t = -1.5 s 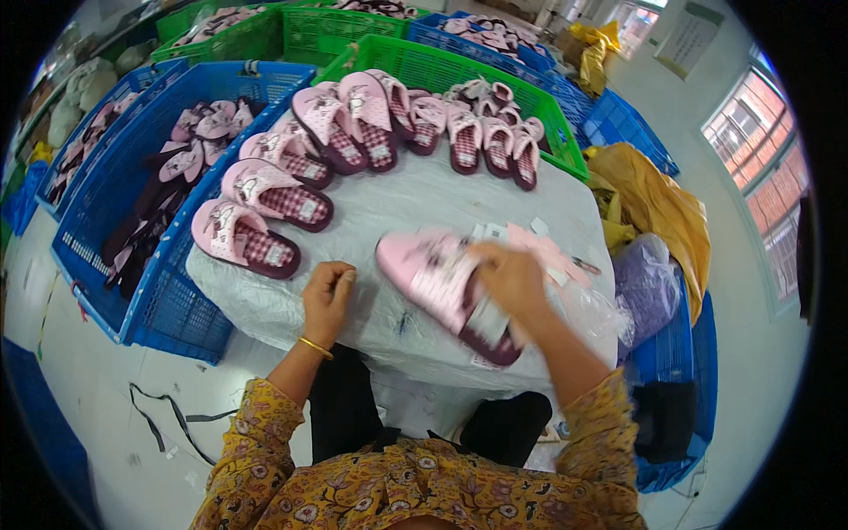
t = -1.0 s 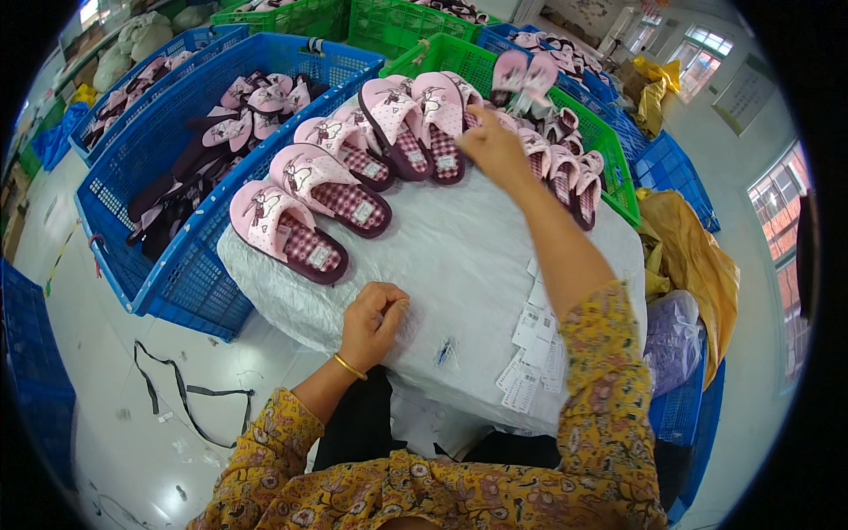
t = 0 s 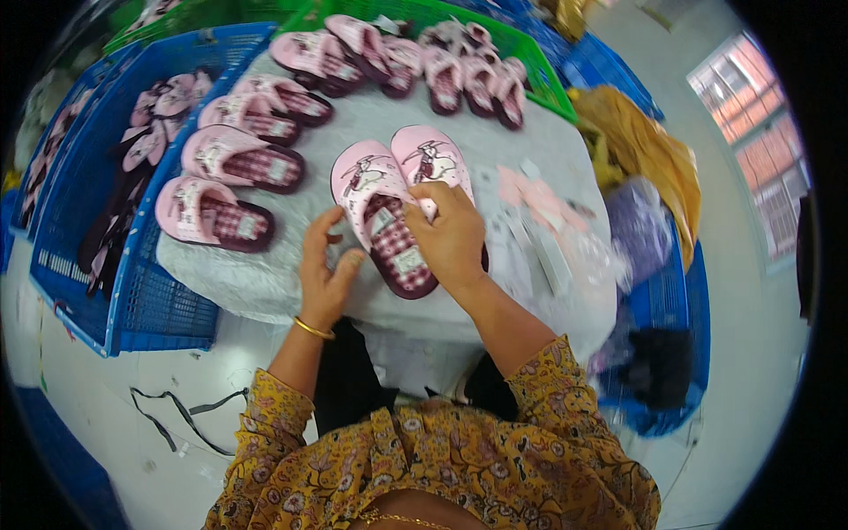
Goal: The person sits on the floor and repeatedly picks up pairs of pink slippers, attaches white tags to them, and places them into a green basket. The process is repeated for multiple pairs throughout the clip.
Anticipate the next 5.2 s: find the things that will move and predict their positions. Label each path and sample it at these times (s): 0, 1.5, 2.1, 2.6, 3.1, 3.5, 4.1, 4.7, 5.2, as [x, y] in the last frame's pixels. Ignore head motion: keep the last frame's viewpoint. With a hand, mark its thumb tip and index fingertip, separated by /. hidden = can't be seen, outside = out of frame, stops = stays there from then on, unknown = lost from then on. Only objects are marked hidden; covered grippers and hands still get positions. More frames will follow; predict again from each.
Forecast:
pink slipper with plaid insole: [380, 216] [411, 259] stops
pink slipper with plaid insole: [439, 192] [449, 260] stops
pink paper tag: hidden hidden hidden hidden [534, 288] [533, 250] [505, 240] [514, 241] [521, 243]
pink paper tag with lettering: hidden hidden hidden hidden hidden hidden hidden [507, 214] [587, 267]
left hand: [363, 253]/[340, 212] [342, 236]/[337, 217] [321, 229]/[317, 213] [444, 240]/[444, 225] [518, 256]/[520, 261] [525, 242]/[511, 240] [493, 233]/[479, 225] [507, 225]/[477, 215] [590, 269]/[580, 277]
right hand: [410, 208]/[414, 193] [534, 195]/[531, 197] [529, 205]/[529, 200] [553, 207]/[556, 204] [535, 302]/[546, 293] [575, 297]/[583, 295] [568, 340]/[563, 343] [570, 331]/[564, 332] [564, 333]/[560, 333]

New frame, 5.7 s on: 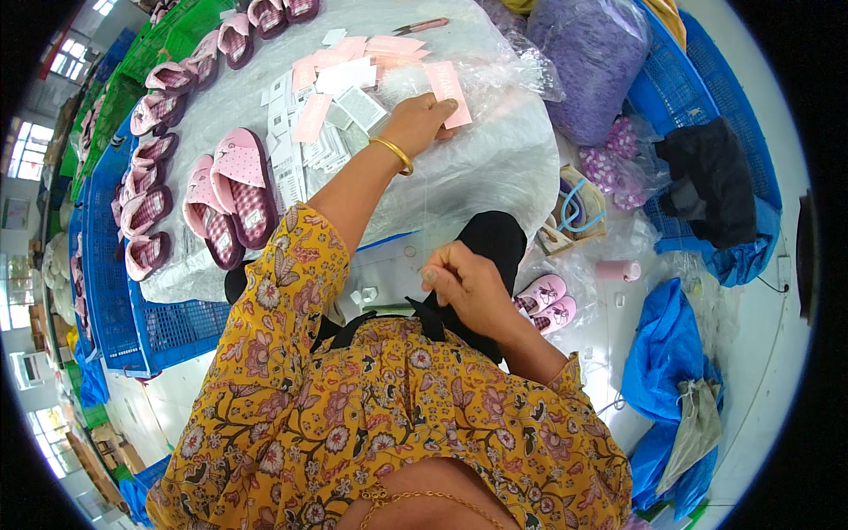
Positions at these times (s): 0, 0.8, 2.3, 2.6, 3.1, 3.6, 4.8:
pink paper tag with lettering: [448, 94] [394, 94] [397, 230] [391, 214] [387, 200] [401, 216] [394, 256]
thin clear plastic tag fastener: [427, 262] [500, 235] [441, 256] [422, 259] [415, 258] [416, 254] hidden
left hand: [450, 101]/[451, 120] [401, 113]/[415, 134] [391, 250]/[398, 249] [388, 234]/[394, 235] [387, 221]/[400, 227] [397, 239]/[409, 233] [387, 241]/[378, 235]
right hand: [427, 269]/[434, 271] [510, 246]/[503, 249] [437, 225]/[432, 208] [421, 237]/[421, 230] [409, 245]/[413, 230] [416, 240]/[420, 232] [411, 249]/[416, 224]

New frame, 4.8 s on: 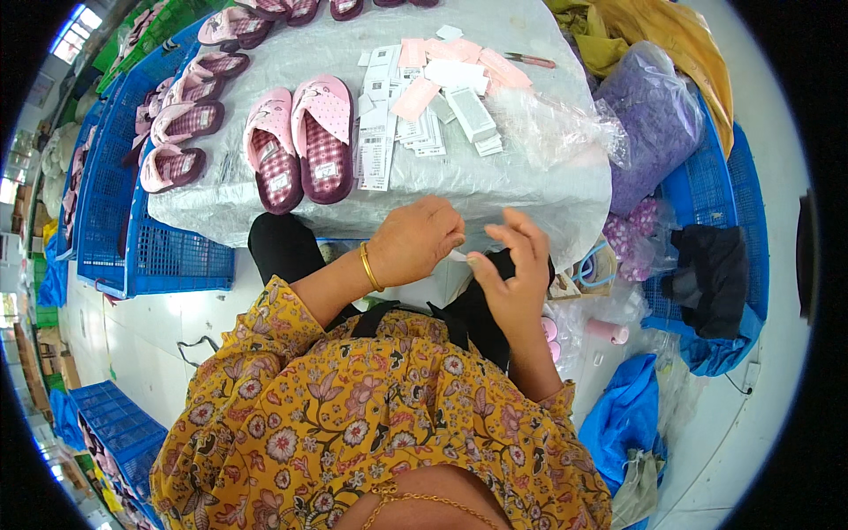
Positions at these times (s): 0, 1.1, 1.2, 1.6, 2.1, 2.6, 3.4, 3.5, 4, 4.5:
pink paper tag with lettering: [458, 256] [461, 250] [460, 251] [447, 253] [442, 265] hidden hidden hidden [400, 269] [406, 267]
long white barcode label: [375, 159] [375, 159] [375, 159] [375, 159] [381, 148] [402, 197] [374, 239] [374, 247] [379, 255] [384, 238]
thin clear plastic tag fastener: hidden [472, 228] [475, 229] [464, 234] [456, 237] hidden hidden hidden hidden [413, 235]
left hand: [456, 240]/[451, 232] [419, 118]/[416, 112] [408, 124]/[404, 118] [369, 198]/[375, 178] [370, 192]/[376, 182] [382, 255]/[379, 251] [383, 240]/[387, 228] [387, 243]/[390, 230] [389, 230]/[396, 227] [387, 224]/[388, 219]
right hand: [479, 255]/[495, 234] [473, 232]/[473, 229] [476, 235]/[476, 232] [466, 237]/[466, 235] [457, 241]/[457, 238] [417, 192]/[417, 190] [397, 232]/[402, 224] [397, 235]/[402, 227] [409, 228]/[414, 221] [410, 238]/[424, 215]

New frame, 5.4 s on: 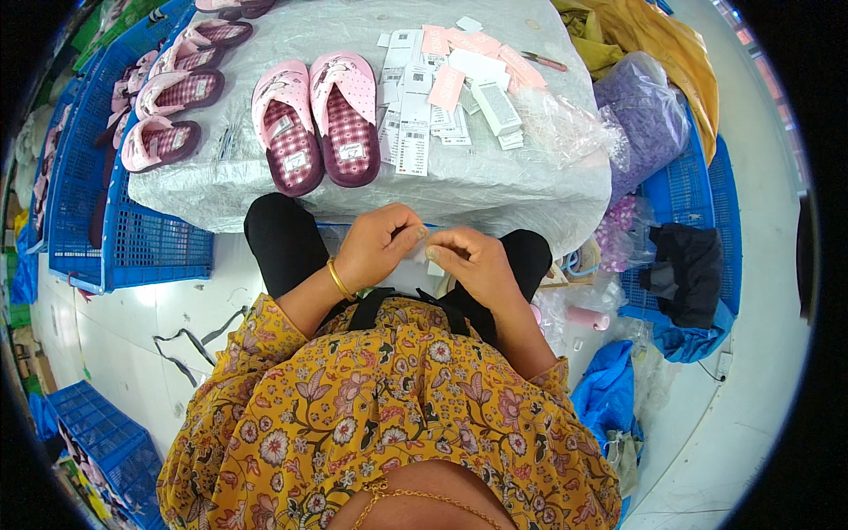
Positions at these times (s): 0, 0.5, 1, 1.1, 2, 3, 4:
pink paper tag with lettering: [435, 268] [450, 265] [448, 233] [451, 232] [475, 219] [452, 222] [456, 218]
long white barcode label: [420, 248] [433, 249] [462, 228] [469, 227] [493, 208] [470, 216] [473, 223]
small grey-white tag: [496, 107] [496, 107] [496, 107] [496, 107] [485, 135] [461, 186] hidden
thin clear plastic tag fastener: [428, 242] [440, 227] [468, 219] [471, 214] [492, 174] [467, 186] hidden
left hand: [420, 232]/[415, 231] [436, 223]/[432, 220] [482, 119]/[477, 88] [484, 99]/[467, 73] [472, 124]/[470, 117] [462, 176]/[459, 174] [380, 96]/[380, 93]
right hand: [431, 250]/[434, 239] [442, 232]/[443, 225] [467, 226]/[467, 222] [471, 228]/[470, 225] [495, 180]/[507, 157] [468, 193]/[473, 178] [466, 198]/[469, 189]

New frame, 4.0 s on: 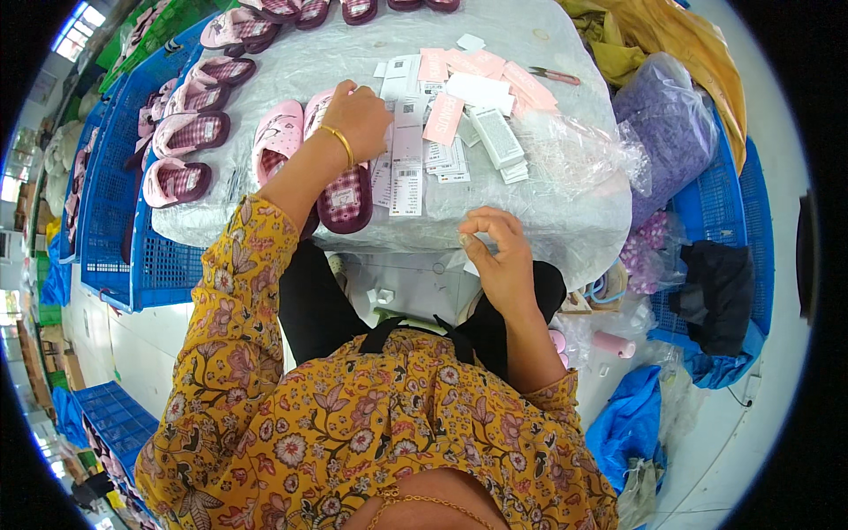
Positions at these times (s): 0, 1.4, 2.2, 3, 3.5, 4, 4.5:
long white barcode label: [473, 264] [464, 250] [457, 253] [415, 272] [364, 242] [364, 251] [362, 251]
small grey-white tag: hidden [436, 261] [418, 259] [354, 250] [319, 245] hidden hidden
long white printed label: hidden [414, 165] [419, 144] stops
thin clear plastic tag fastener: hidden [458, 193] [445, 213] hidden hidden hidden hidden
left hand: [380, 130]/[381, 127] [412, 129]/[421, 122] [416, 214]/[438, 204] [405, 248]/[401, 237] [330, 155]/[328, 148] [320, 160]/[328, 158] [319, 161]/[330, 158]
right hand: [466, 238]/[468, 229] [458, 197]/[470, 177] [451, 216]/[458, 207] [415, 253]/[419, 244] [341, 183]/[343, 174] [347, 184]/[359, 166] [342, 187]/[353, 167]

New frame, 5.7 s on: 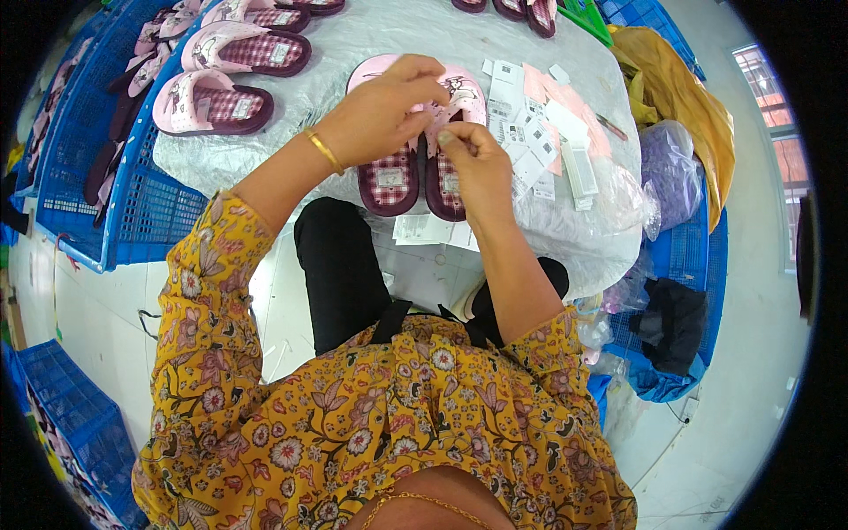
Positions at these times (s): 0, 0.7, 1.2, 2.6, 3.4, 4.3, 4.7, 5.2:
long white barcode label: [437, 232] [414, 257] [412, 249] [416, 241] [421, 192] [414, 177] stops
small grey-white tag: hidden [445, 265] [440, 263] hidden [426, 218] [432, 213] stops
left hand: [422, 116]/[434, 108] [389, 144]/[415, 125] [397, 143]/[413, 125] [393, 100]/[388, 94] [429, 107]/[430, 108] [410, 164]/[409, 162] [413, 156]/[415, 153] [435, 150]/[445, 139]
right hand: [444, 138]/[443, 132] [421, 159]/[430, 136] [424, 149]/[432, 128] [442, 260]/[447, 220] [471, 174]/[488, 168] [463, 163]/[459, 148] [458, 158]/[457, 149] [461, 154]/[459, 145]

